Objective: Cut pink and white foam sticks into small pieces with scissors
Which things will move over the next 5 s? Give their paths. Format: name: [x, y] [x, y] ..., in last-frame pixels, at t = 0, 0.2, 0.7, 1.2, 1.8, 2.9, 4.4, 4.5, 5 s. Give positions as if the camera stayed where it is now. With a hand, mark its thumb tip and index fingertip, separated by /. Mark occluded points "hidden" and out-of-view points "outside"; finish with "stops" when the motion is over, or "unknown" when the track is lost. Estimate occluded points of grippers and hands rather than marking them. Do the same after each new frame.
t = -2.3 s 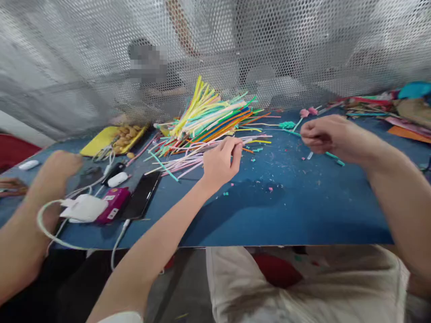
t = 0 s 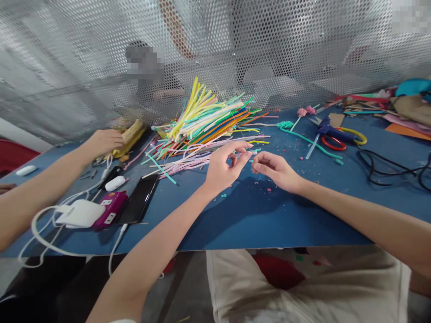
thin metal wire: hidden [229, 100] [231, 92] [233, 92] [221, 94] [221, 152] [226, 156] [225, 154] hidden
left hand: [250, 155]/[251, 149] [252, 156]/[252, 151] [255, 159]/[256, 154] [255, 158]/[257, 155] [256, 161]/[257, 160] stops
right hand: [255, 166]/[257, 167] [257, 163]/[257, 165] [261, 158]/[255, 165] [261, 158]/[257, 166] [260, 159]/[260, 170] [259, 161]/[259, 157] [258, 161]/[256, 164] [258, 161]/[256, 162] [259, 159]/[259, 161]

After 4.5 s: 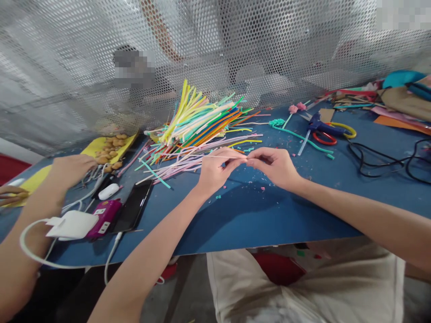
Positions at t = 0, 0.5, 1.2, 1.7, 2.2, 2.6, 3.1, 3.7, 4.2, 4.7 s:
left hand: [245, 162]/[247, 160] [248, 160]/[246, 160] [249, 172]/[248, 166] [249, 170]/[248, 167] [247, 166]/[248, 163] [249, 166]/[248, 164] [248, 163]/[247, 163] [249, 166]/[247, 164] [244, 164]/[239, 160] [245, 164]/[245, 161]
right hand: [248, 162]/[247, 163] [249, 160]/[250, 161] [251, 168]/[251, 170] [249, 169]/[248, 169] [250, 167]/[248, 167] [249, 165]/[248, 168] [249, 162]/[248, 161] [248, 164]/[249, 165] [255, 151]/[253, 152] [253, 158]/[249, 160]

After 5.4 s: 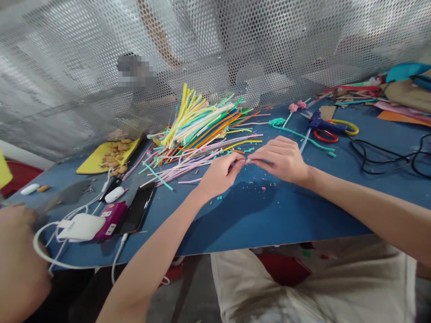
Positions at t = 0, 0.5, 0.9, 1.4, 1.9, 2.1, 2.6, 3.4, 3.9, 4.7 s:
pale pink pipe cleaner: [201, 179] [201, 175] [199, 169] [199, 168] [199, 167] [198, 168] [204, 173] [206, 170] [206, 168] [213, 167]
left hand: [245, 162]/[247, 165] [244, 164]/[244, 165] [244, 165]/[243, 164] [245, 166]/[245, 163] [244, 168]/[244, 168] [245, 166]/[244, 166] [248, 164]/[252, 162] [247, 164]/[250, 164] [246, 163]/[247, 163] [234, 155]/[237, 151]
right hand: [254, 163]/[250, 161] [255, 163]/[249, 161] [251, 161]/[251, 162] [250, 164]/[251, 164] [251, 165]/[252, 168] [251, 162]/[250, 166] [257, 164]/[247, 162] [256, 161]/[246, 161] [255, 158]/[249, 158] [263, 151]/[261, 130]

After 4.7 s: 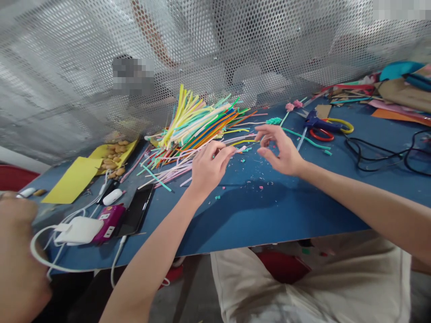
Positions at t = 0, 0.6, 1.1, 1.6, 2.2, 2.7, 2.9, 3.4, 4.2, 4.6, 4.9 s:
pale pink pipe cleaner: [210, 167] [223, 164] [233, 157] [244, 155] [255, 157] [262, 150] [267, 148] [292, 141] [288, 146] [291, 134] [268, 146]
left hand: [231, 155]/[234, 151] [238, 161]/[246, 154] [237, 160]/[245, 153] [234, 161]/[243, 158] [249, 174]/[251, 169] [244, 167]/[245, 166] [240, 165]/[242, 162] [237, 162]/[240, 155] [239, 159]/[241, 156] [242, 157]/[242, 156] [244, 163]/[243, 164]
right hand: [259, 151]/[257, 130] [249, 161]/[249, 159] [248, 161]/[248, 156] [258, 161]/[253, 161] [256, 168]/[249, 168] [255, 157]/[251, 157] [253, 157]/[250, 158] [251, 163]/[247, 164] [249, 164]/[246, 163] stops

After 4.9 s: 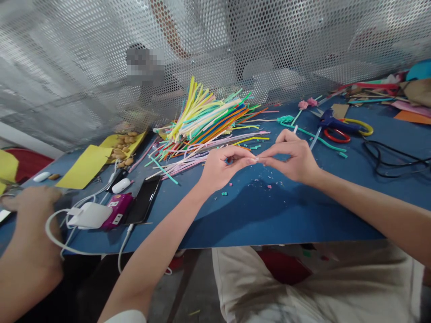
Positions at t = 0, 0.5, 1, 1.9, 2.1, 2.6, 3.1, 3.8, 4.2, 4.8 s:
pale pink pipe cleaner: [283, 144] [265, 136] [291, 115] [291, 135] [301, 130] [328, 130] [341, 154] [341, 188] [341, 149] [342, 162]
left hand: [256, 160]/[254, 161] [245, 156]/[246, 154] [248, 166]/[256, 165] [254, 167]/[252, 165] [255, 168]/[253, 164] [255, 169]/[253, 167] [254, 167]/[256, 166] [255, 165]/[256, 164] stops
right hand: [260, 159]/[257, 157] [283, 138]/[279, 139] [260, 162]/[256, 163] [256, 165]/[258, 169] [256, 166]/[257, 169] [258, 169]/[258, 168] [258, 167]/[259, 169] [260, 165]/[258, 166] stops

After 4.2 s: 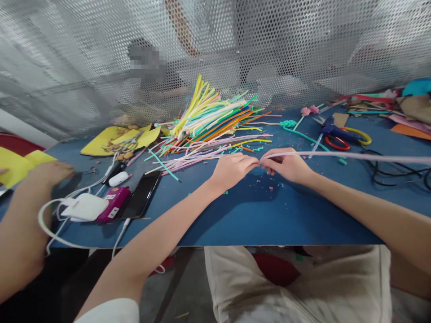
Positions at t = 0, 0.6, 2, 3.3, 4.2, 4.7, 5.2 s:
pale pink pipe cleaner: [343, 155] [344, 167] [340, 119] [341, 133] [297, 115] [304, 113] [281, 130]

